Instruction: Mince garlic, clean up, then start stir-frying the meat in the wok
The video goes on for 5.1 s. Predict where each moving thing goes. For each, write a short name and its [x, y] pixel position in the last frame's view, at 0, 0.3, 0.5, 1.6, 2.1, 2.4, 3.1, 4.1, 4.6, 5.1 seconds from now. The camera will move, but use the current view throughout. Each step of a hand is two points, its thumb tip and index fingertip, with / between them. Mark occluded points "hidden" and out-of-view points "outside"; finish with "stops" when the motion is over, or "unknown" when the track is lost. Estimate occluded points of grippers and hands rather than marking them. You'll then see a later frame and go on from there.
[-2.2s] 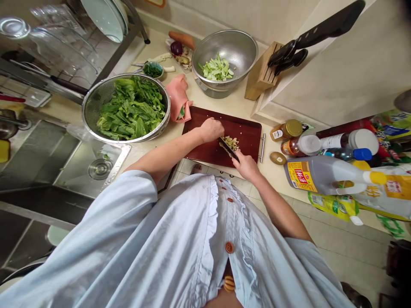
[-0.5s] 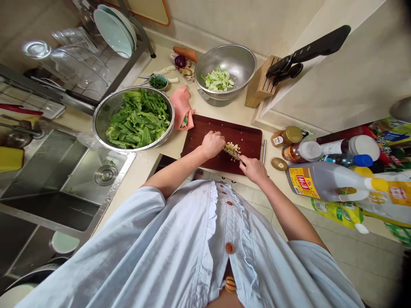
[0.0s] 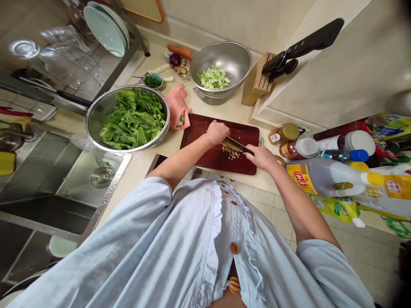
steel cleaver with black handle: [239, 145] [236, 150] [243, 146] [235, 152] [230, 157] [240, 143] [231, 152] [249, 145] [252, 156] [247, 140]
left hand: [224, 135]/[224, 137] [224, 136]/[223, 138] [228, 134]/[228, 137] [220, 139]/[220, 141] [219, 140]/[218, 142] [225, 134]/[226, 137] [223, 135]/[222, 137] [226, 155]/[248, 151] [227, 146]/[238, 138] [236, 124]/[241, 141]
right hand: [245, 155]/[244, 154] [243, 157]/[241, 156] [251, 151]/[249, 149] [241, 158]/[239, 156] [235, 164]/[234, 159] [246, 153]/[247, 154] [236, 160]/[236, 157] [248, 160]/[251, 160] [251, 170]/[259, 175] [245, 151]/[252, 159]

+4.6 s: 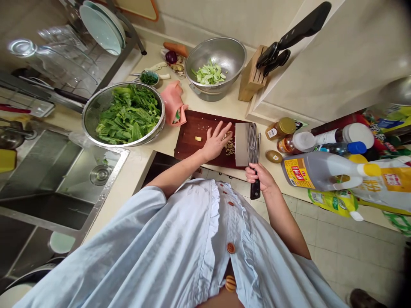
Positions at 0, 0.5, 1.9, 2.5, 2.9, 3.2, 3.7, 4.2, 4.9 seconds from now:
steel cleaver with black handle: [248, 150] [242, 134] [243, 135] [235, 151] [234, 153] [232, 152] [235, 140] [231, 151] [239, 139]
left hand: [223, 141]/[234, 133] [230, 118]/[236, 136] [222, 136]/[226, 135] [217, 142]/[217, 145] [217, 142]/[217, 146] [216, 141]/[216, 145] [215, 135]/[218, 138] [216, 136]/[215, 141] [220, 129]/[221, 133]
right hand: [247, 164]/[255, 169] [240, 145]/[248, 154] [254, 151]/[252, 150] [246, 155]/[240, 152] [244, 160]/[240, 156] [242, 161]/[239, 158] [245, 148]/[241, 145] [241, 157]/[238, 154] [247, 142]/[245, 140]

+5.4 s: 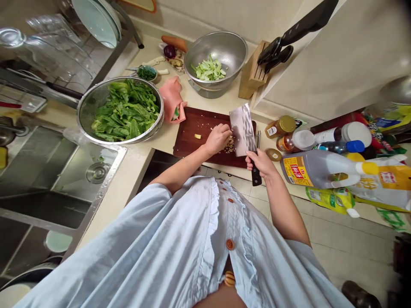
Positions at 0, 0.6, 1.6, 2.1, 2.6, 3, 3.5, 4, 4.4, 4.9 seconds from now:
steel cleaver with black handle: [245, 137] [249, 165] [241, 165] [246, 161] [246, 155] [248, 158] [255, 168] [251, 165] [249, 163] [239, 155]
handful of minced garlic: hidden hidden hidden [217, 132] [125, 112] stops
left hand: [230, 136]/[230, 138] [220, 141]/[225, 139] [236, 150]/[226, 129] [223, 124]/[222, 132] [107, 87]/[114, 97] [212, 158]/[214, 155] [219, 143]/[222, 144] [221, 149]/[225, 150] [169, 112]/[171, 111] [180, 127]/[180, 128]
right hand: [243, 151]/[250, 155] [246, 177]/[251, 182] [244, 179]/[249, 187] [247, 179]/[253, 187] [246, 171]/[253, 180] [246, 173]/[252, 180] [253, 183]/[257, 192] [252, 181]/[257, 189] [249, 178]/[255, 185] [237, 172]/[244, 173]

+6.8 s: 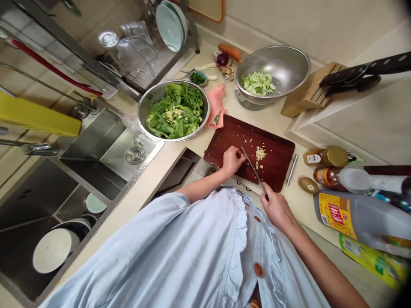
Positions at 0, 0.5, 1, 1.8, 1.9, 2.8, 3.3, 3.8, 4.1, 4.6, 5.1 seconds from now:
steel cleaver with black handle: [254, 170] [254, 170] [251, 165] [252, 162] [253, 163] [273, 162] [270, 163] [260, 176] [266, 174] [275, 162] [264, 158]
peeled garlic clove: [242, 157] [243, 157] [242, 156] [245, 155] [245, 156] [252, 159] [252, 159] [252, 159] [252, 159] [252, 159] hidden
left hand: [242, 156]/[240, 158] [243, 156]/[240, 158] [244, 156]/[240, 159] [244, 156]/[243, 158] [244, 156]/[243, 158] [244, 153]/[249, 151] [245, 143]/[254, 135] [262, 155]/[262, 155] [256, 154]/[257, 156] [251, 146]/[255, 142] [242, 151]/[244, 153]
right hand: [262, 193]/[259, 182] [260, 191]/[257, 180] [257, 185]/[252, 177] [259, 186]/[255, 176] [259, 183]/[254, 176] [270, 183]/[275, 182] [281, 188]/[275, 182] [286, 192]/[276, 177] [297, 198]/[285, 181] [287, 182]/[281, 172] [275, 161]/[264, 154]

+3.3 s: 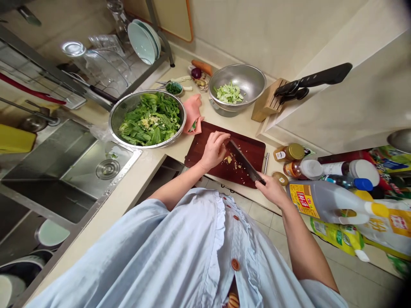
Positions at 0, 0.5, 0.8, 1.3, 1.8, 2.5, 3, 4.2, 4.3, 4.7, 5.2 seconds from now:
steel cleaver with black handle: [245, 162] [238, 174] [242, 172] [250, 160] [240, 158] [236, 161] [239, 160] [239, 159] [239, 157] [237, 159] [236, 159]
left hand: [221, 145]/[228, 137] [236, 154]/[237, 154] [233, 155]/[233, 156] [226, 147]/[230, 144] [221, 153]/[223, 155] [219, 154]/[220, 156] [222, 149]/[223, 151] stops
right hand: [256, 182]/[251, 178] [261, 185]/[251, 174] [269, 189]/[259, 175] [261, 177]/[256, 169] [250, 160]/[240, 155] [245, 169]/[239, 163] [249, 164]/[243, 158] [248, 167]/[242, 163] [249, 166]/[243, 161] [247, 167]/[243, 163] [243, 169]/[239, 165]

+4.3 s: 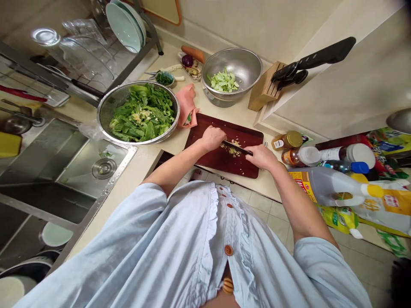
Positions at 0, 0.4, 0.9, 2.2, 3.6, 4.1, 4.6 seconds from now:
steel cleaver with black handle: [237, 148] [235, 151] [234, 150] [237, 150] [248, 151] [238, 151] [235, 153]
left hand: [221, 141]/[223, 142] [222, 141]/[223, 142] [220, 142]/[221, 143] [223, 137]/[223, 139] [228, 143]/[232, 145] [222, 142]/[222, 145] [221, 145]/[220, 149]
right hand: [247, 157]/[242, 153] [245, 158]/[241, 154] [242, 160]/[237, 157] [247, 155]/[241, 151] [247, 166]/[246, 166] [246, 158]/[240, 154] [244, 163]/[238, 156]

